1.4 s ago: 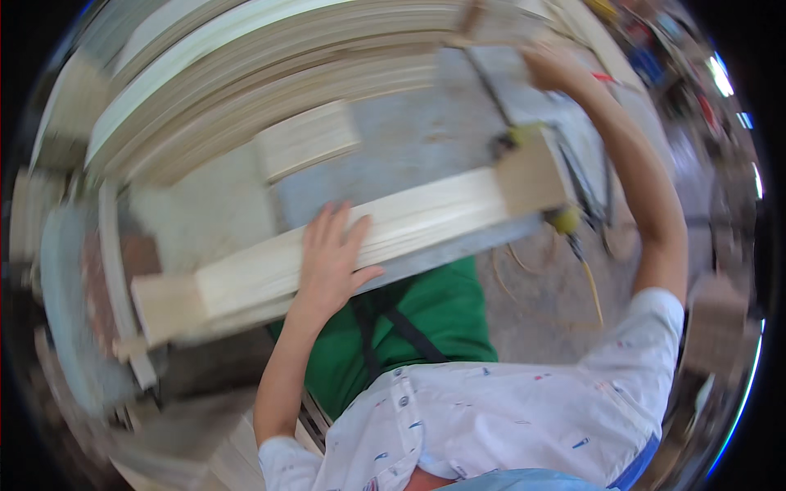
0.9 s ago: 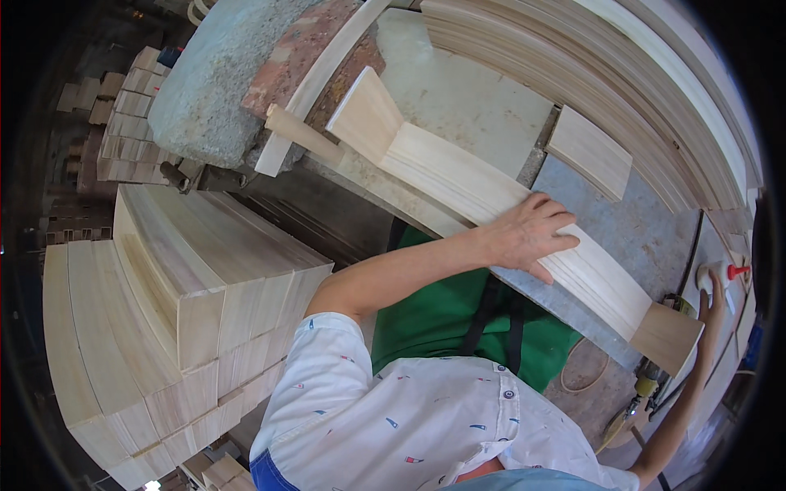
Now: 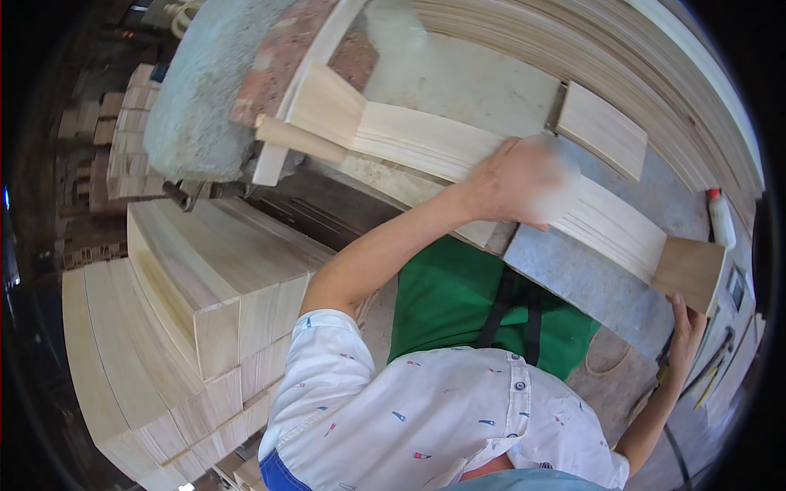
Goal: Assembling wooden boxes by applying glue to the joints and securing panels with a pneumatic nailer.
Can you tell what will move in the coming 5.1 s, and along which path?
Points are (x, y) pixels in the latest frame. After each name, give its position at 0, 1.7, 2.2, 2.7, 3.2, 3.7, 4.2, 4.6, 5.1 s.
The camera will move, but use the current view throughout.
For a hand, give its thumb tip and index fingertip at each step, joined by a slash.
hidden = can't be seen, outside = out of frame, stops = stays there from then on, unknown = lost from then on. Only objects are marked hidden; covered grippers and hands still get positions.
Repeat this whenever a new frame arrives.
U-shaped wooden box frame: (522, 182) (498, 186) (496, 189) (494, 190) (499, 185) (499, 183) (507, 191) (514, 184) (494, 182)
long pale wooden panel: hidden hidden hidden hidden hidden hidden hidden (683, 350) (649, 332)
left hand: (539, 227)/(557, 179) (366, 129)/(373, 109) (354, 132)/(357, 110) (349, 136)/(350, 119) (363, 129)/(361, 112) (336, 115)/(342, 98) (351, 117)/(352, 97) (354, 118)/(354, 106) (445, 150)/(444, 122)

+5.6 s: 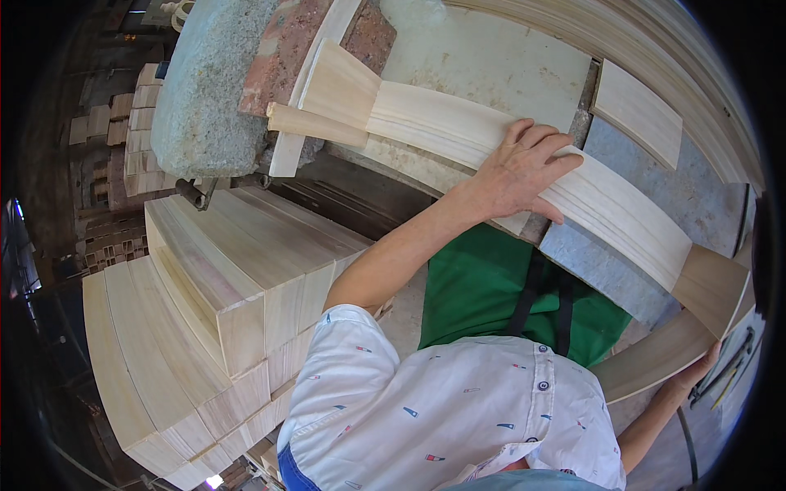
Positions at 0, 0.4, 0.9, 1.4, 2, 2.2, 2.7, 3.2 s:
long pale wooden panel: (678, 341) (680, 341) (714, 367) (651, 41) (503, 95) (500, 106) (558, 128) (655, 187)

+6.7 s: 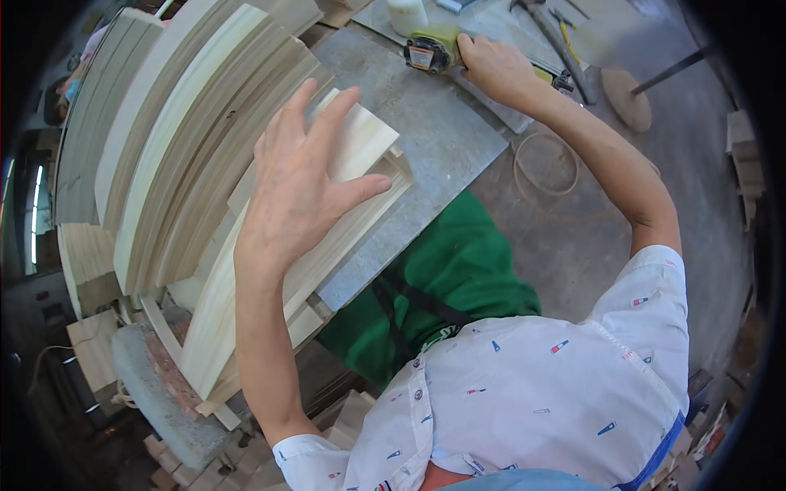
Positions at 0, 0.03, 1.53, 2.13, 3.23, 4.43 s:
U-shaped wooden box frame: (334, 245) (334, 245) (292, 275) (294, 272) (303, 264) (326, 245)
long pale wooden panel: (252, 227) (256, 220) (317, 189) (317, 192) (308, 202) (261, 220)
yellow-green pneumatic nailer: (461, 55) (460, 57) (473, 81) stops
left hand: (374, 179)/(343, 93) (379, 177)/(353, 94) (370, 167)/(373, 114) (370, 168)/(371, 117) (391, 161)/(377, 111) (393, 156)/(379, 108)
right hand: (469, 60)/(471, 49) (468, 67)/(470, 51) (397, 161)/(382, 128) (397, 162)/(382, 127) (391, 153)/(378, 116) (465, 96)/(463, 56)

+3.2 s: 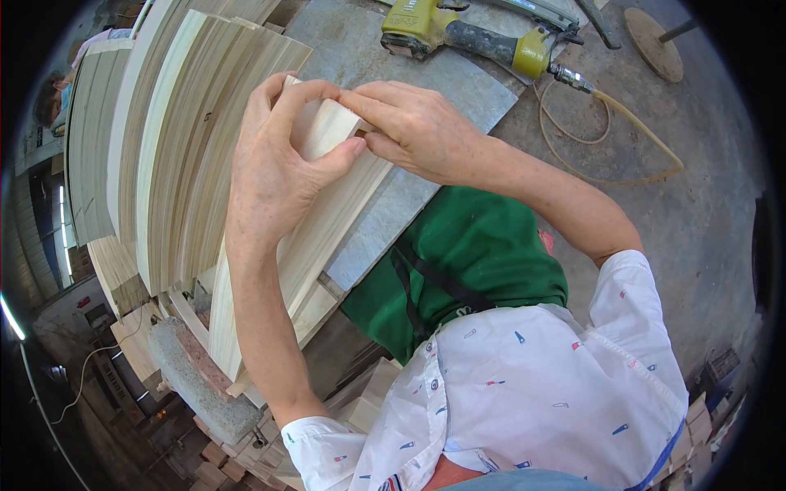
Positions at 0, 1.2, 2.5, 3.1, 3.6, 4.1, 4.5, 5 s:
U-shaped wooden box frame: (319, 243) (319, 235) (321, 241) (312, 238) (323, 210) (326, 199) (293, 249) (295, 261)
long pale wooden panel: (276, 209) (238, 233) (250, 247) (242, 239) (289, 193) (282, 193) (276, 217) (285, 225)
yellow-green pneumatic nailer: (454, 33) (454, 33) outside (365, 34) (517, 21) (510, 23) outside outside
left hand: (358, 146)/(331, 93) (359, 141)/(335, 89) (372, 128)/(351, 67) (367, 137)/(343, 74) (292, 108)/(278, 72) (296, 119)/(283, 99) (312, 103)/(305, 114) (320, 101)/(308, 127)
right hand: (364, 134)/(336, 97) (444, 49)/(434, 2) (432, 62)/(457, 3) (361, 73)/(385, 15) (535, 52)/(522, 24) (529, 45)/(511, 6) outside outside

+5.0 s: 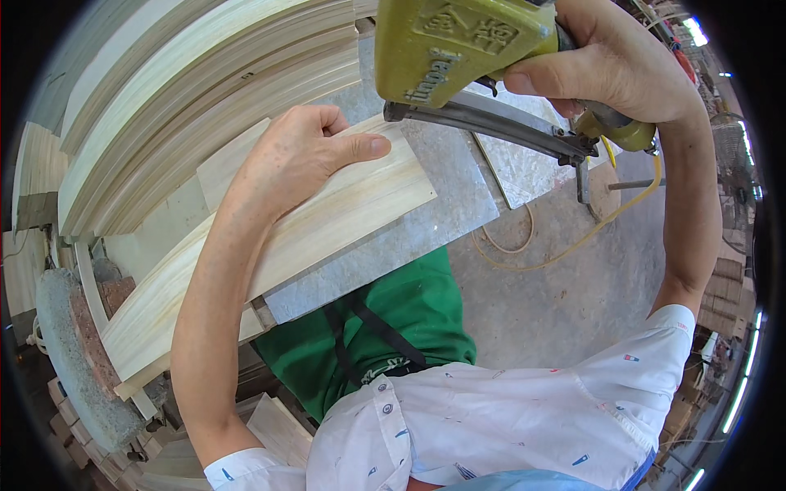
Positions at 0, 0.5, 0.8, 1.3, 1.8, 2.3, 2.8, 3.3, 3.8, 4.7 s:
U-shaped wooden box frame: (276, 282) (281, 283) (291, 276) (290, 275) (234, 339) (229, 329) (208, 339) (186, 333) (186, 332) (213, 341)
long pale wooden panel: (276, 239) (278, 242) (282, 240) (280, 235) (175, 301) (181, 285) (162, 300) (147, 291) (153, 293) (159, 296)
yellow-green pneumatic nailer: (510, 61) (515, 68) (529, 100) (542, 97) (555, 121) (547, 125) (560, 118) (572, 116) (581, 128) (546, 146)
left hand: (386, 147)/(347, 157) (383, 145)/(345, 155) (385, 144)/(340, 156) (390, 138)/(346, 147) (220, 329)/(198, 333) (172, 325)/(175, 305) (154, 313)/(160, 284) (164, 299)/(171, 287) (169, 303)/(175, 286) (163, 309)/(149, 286)
right hand: (501, 73)/(496, 57) (523, 85)/(513, 61) (543, 129)/(547, 108) (546, 115)/(536, 99) (562, 115)/(569, 119) (548, 120)/(555, 127) (550, 123)/(556, 126) (561, 121)/(564, 120) (558, 132)/(562, 133) (523, 137)/(534, 150)

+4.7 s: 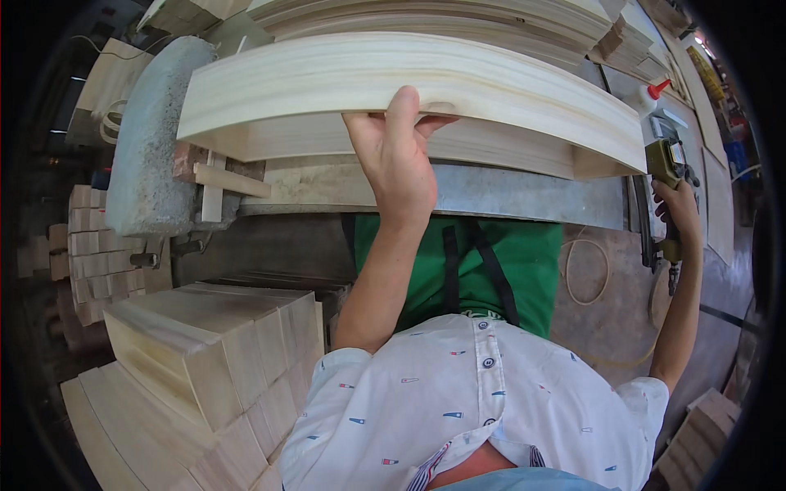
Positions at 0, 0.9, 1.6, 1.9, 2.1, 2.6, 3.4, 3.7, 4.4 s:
U-shaped wooden box frame: (436, 141) (479, 104) (488, 179) (572, 214) (564, 210) (567, 208) (559, 196) (560, 198) (564, 200)
long pale wooden panel: (418, 74) (484, 16) (524, 124) (591, 162) (582, 141) (579, 142) (539, 128) (542, 129) (549, 133)
yellow-green pneumatic nailer: (663, 190) (650, 176) (649, 180) (648, 181) (644, 175) (645, 182) (716, 259) (708, 258) (702, 247)
left hand: (402, 88)/(383, 72) outside (502, 93)/(491, 80) (596, 210)/(646, 197) (605, 205)/(632, 199) (611, 205)/(625, 200) (608, 196)/(627, 194) (608, 199)/(630, 195) (613, 201)/(636, 202)
right hand: (651, 175)/(654, 190) (640, 171)/(643, 178) (645, 169)/(649, 180) (642, 170)/(645, 179) (640, 167)/(643, 173) (643, 169)/(645, 175) (716, 266)/(713, 249) (704, 275)/(702, 256) (704, 261)/(702, 251)

